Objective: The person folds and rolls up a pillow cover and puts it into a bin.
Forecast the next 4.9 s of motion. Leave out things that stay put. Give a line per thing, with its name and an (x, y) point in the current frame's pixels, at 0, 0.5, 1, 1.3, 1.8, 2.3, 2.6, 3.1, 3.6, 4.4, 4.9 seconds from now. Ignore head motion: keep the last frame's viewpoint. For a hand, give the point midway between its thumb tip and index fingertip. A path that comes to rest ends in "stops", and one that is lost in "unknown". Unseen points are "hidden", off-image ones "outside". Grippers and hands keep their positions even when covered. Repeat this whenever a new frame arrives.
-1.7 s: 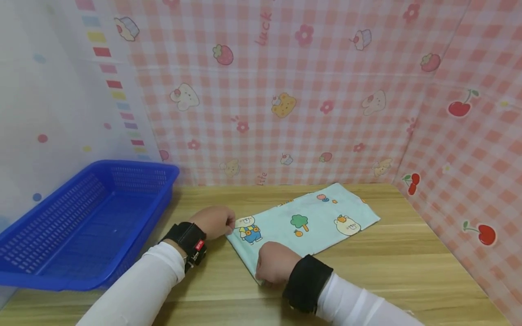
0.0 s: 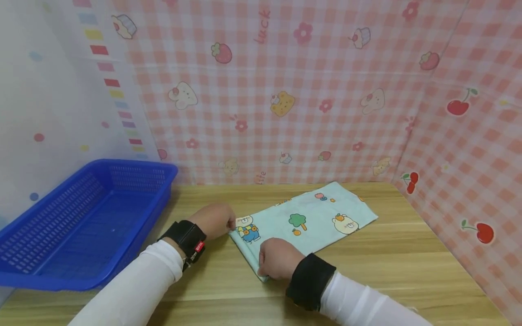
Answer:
left hand: (231, 228) (233, 228) (233, 228) (234, 227) (234, 232) (238, 232) (239, 230) (237, 232) (240, 231) stops

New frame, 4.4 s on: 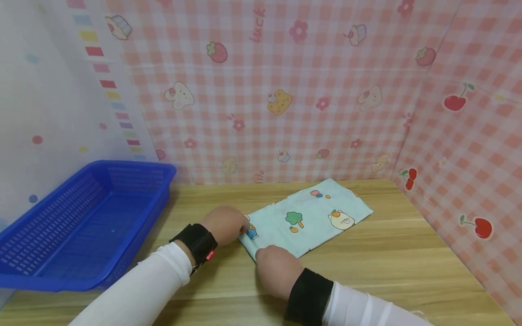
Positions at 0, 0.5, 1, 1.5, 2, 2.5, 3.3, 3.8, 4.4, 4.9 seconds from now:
right hand: (262, 262) (262, 263) (267, 261) (271, 262) (265, 261) (270, 260) (268, 261) (268, 259) (266, 259) (271, 257)

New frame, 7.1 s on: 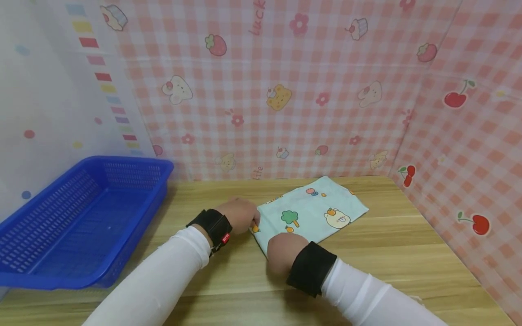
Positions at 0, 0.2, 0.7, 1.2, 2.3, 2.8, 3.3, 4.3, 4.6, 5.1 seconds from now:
light blue cartoon-print pillow cover: (305, 215) (306, 215) (304, 214) (304, 214) (302, 214) (302, 214) (301, 214) (293, 214) (282, 218) (266, 225)
left hand: (254, 224) (255, 224) (250, 225) (252, 225) (249, 224) (250, 223) (254, 220) (245, 232) (239, 244) (237, 267)
right hand: (275, 258) (276, 257) (271, 253) (274, 254) (278, 253) (279, 254) (283, 254) (282, 254) (284, 258) (288, 261)

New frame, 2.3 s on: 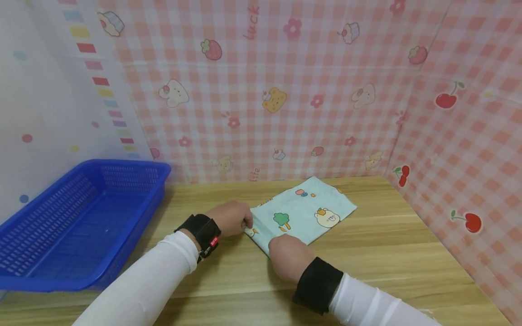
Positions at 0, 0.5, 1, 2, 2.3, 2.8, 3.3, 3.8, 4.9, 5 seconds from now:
light blue cartoon-print pillow cover: (298, 215) (298, 215) (297, 215) (290, 215) (279, 219) (263, 226) (270, 236) stops
left hand: (246, 225) (247, 224) (251, 221) (242, 233) (236, 245) (234, 267) (244, 276) (242, 276) (238, 275) (238, 275)
right hand: (274, 253) (275, 254) (279, 255) (279, 254) (281, 258) (285, 261) (302, 278) stops

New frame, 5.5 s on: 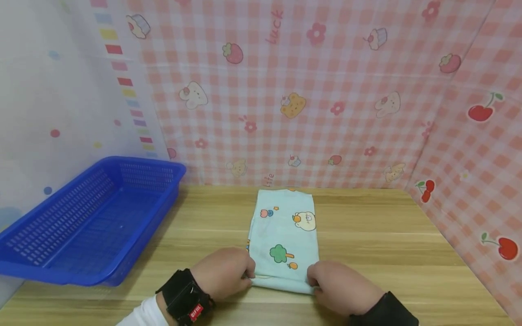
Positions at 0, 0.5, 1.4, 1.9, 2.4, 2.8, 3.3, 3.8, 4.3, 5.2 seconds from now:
left hand: (250, 279) (252, 270) (249, 278) (250, 275) (252, 268) (252, 267) (250, 272) (250, 264) stops
right hand: (311, 285) (310, 277) (314, 281) (314, 282) (312, 277) (312, 276) (314, 278) (313, 273) stops

